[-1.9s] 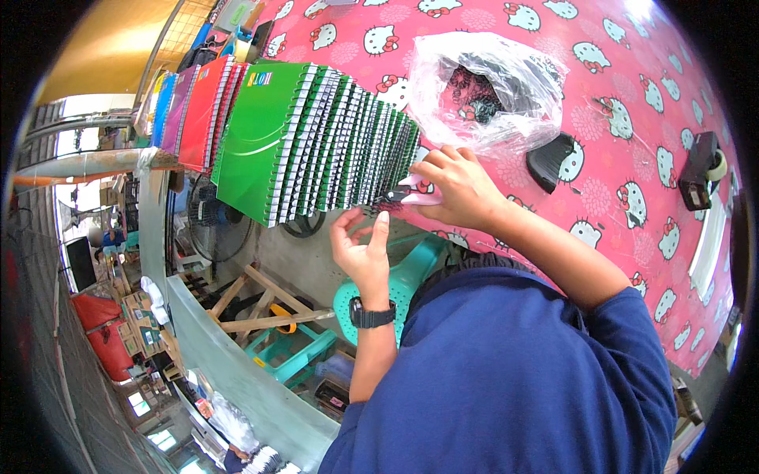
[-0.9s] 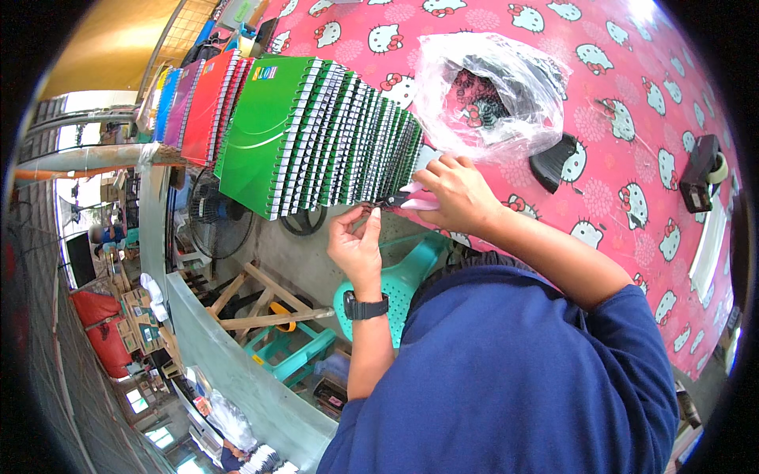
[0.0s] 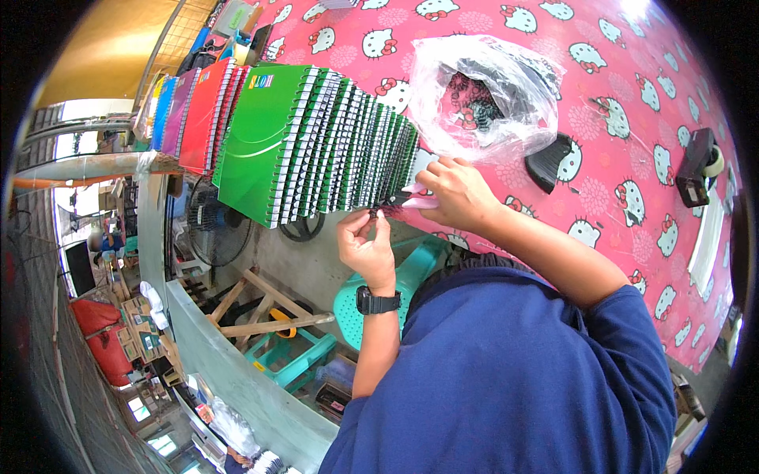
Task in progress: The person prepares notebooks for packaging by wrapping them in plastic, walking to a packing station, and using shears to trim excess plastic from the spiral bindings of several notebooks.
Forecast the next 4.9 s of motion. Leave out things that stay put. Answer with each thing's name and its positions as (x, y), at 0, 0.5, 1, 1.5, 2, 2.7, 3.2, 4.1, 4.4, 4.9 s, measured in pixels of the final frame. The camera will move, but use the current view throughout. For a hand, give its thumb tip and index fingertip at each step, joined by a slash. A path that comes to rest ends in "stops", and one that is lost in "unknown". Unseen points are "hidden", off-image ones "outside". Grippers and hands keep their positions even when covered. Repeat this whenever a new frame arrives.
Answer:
pink-handled cutting pliers: (410, 197) (413, 196) (407, 198) (457, 207) (493, 204) (414, 199) (410, 203) (414, 199) (419, 198) (422, 196)
left hand: (382, 214)/(366, 216) (379, 214)/(364, 216) (377, 214)/(363, 215) (418, 221)/(411, 224) (482, 151)/(476, 131) (385, 209)/(376, 206) (381, 212)/(372, 208) (385, 209)/(376, 206) (385, 209)/(377, 207) (391, 208)/(383, 207)
right hand: (426, 207)/(425, 182) (421, 205)/(426, 180) (419, 211)/(422, 191) (463, 220)/(468, 197) (492, 218)/(496, 190) (426, 209)/(425, 181) (419, 213)/(423, 192) (429, 209)/(425, 183) (432, 210)/(432, 188) (437, 211)/(434, 187)

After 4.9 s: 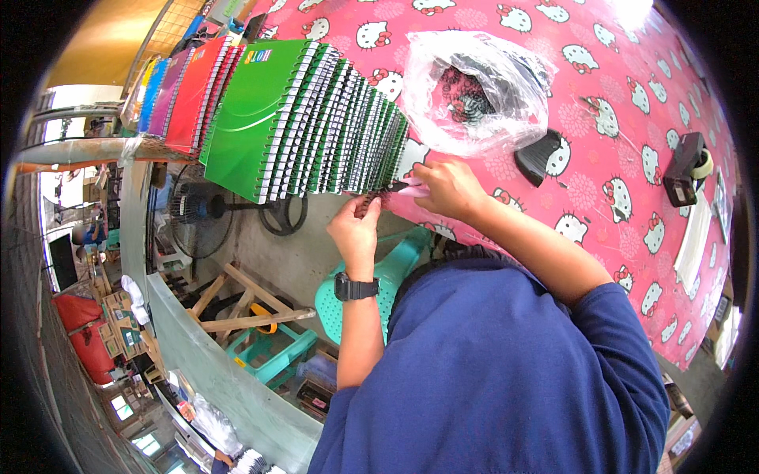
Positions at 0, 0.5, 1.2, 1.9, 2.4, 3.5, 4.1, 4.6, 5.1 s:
pink-handled cutting pliers: (408, 187) (408, 190) (410, 186) (412, 183) (413, 185) (525, 198) (336, 199) (342, 201) (351, 202)
left hand: (377, 198)/(368, 197) (376, 199)/(372, 197) (378, 196)/(376, 195) (389, 193)/(381, 198) (389, 197)/(382, 197) (180, 213)/(173, 174) (220, 148)/(245, 146) (222, 150)/(243, 149) (218, 155)/(241, 150)
right hand: (423, 202)/(421, 179) (421, 199)/(418, 177) (423, 198)/(422, 177) (425, 195)/(425, 176) (427, 192)/(425, 171) (526, 200)/(491, 194) (349, 211)/(321, 164) (357, 214)/(329, 171) (362, 216)/(337, 175)

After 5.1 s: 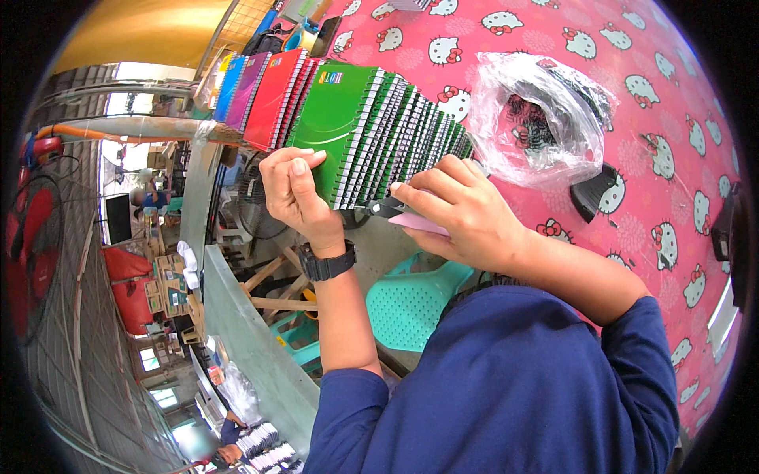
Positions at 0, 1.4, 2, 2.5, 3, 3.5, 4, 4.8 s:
pink-handled cutting pliers: (409, 217) (418, 221) (469, 247) (429, 214) stops
left hand: (295, 161)/(316, 157) (379, 150)/(352, 75) (370, 148)/(345, 75) (375, 150)/(347, 75) stops
right hand: (417, 230)/(399, 192) (421, 233)/(411, 201) (469, 222)/(448, 241) (446, 227)/(419, 196) (444, 240)/(423, 216) (448, 231)/(420, 200) (451, 238)/(423, 205) (457, 230)/(428, 201)

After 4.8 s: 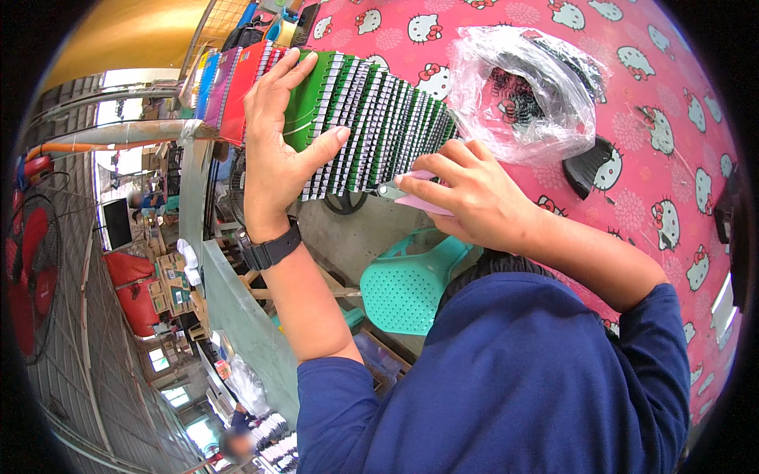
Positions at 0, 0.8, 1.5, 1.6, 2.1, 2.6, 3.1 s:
pink-handled cutting pliers: (414, 196) (423, 192) (424, 194) (423, 191) (427, 198) (431, 198) (434, 190)
right hand: (440, 210)/(406, 183) (446, 201)/(414, 177) (438, 205)/(417, 180) (437, 202)/(416, 177) (444, 206)/(418, 179) (440, 212)/(428, 197) (446, 199)/(426, 176)

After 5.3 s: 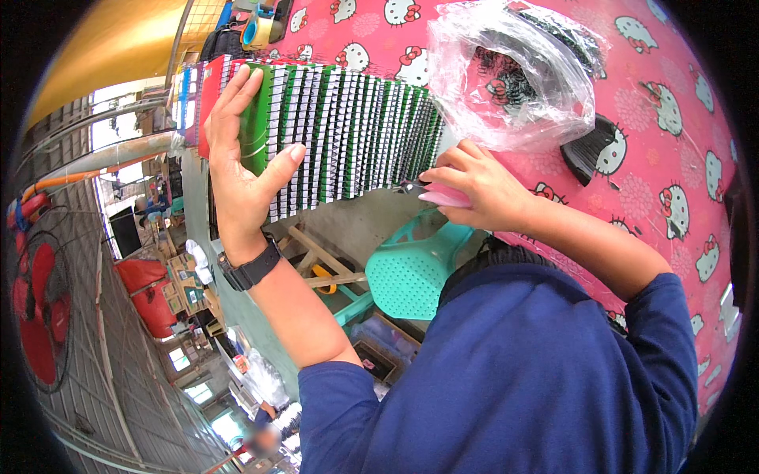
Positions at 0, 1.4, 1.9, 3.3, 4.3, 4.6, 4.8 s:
right hand: (446, 206)/(428, 181) (444, 189)/(427, 169) (440, 195)/(432, 192) (446, 196)/(431, 168) (435, 200)/(432, 192) (449, 197)/(435, 171) (444, 195)/(436, 178)

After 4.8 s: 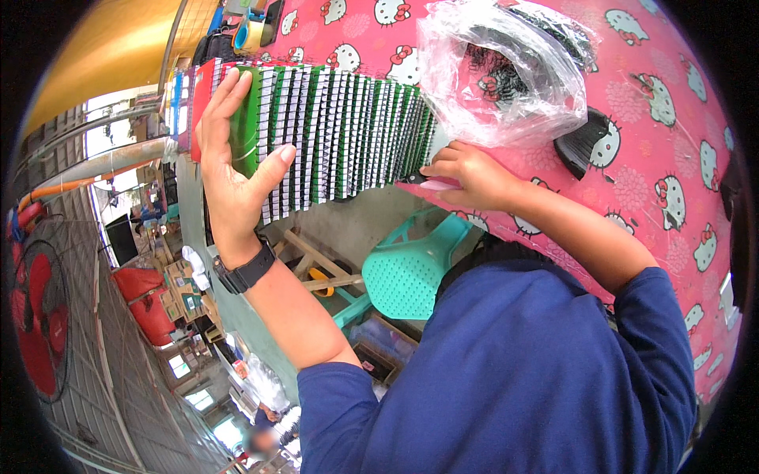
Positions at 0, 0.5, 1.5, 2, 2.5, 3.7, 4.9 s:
right hand: (438, 193)/(429, 176) (456, 193)/(433, 169) (455, 195)/(436, 171) (452, 184)/(434, 169) (454, 190)/(434, 171) (450, 190)/(438, 172) (444, 181)/(446, 173)

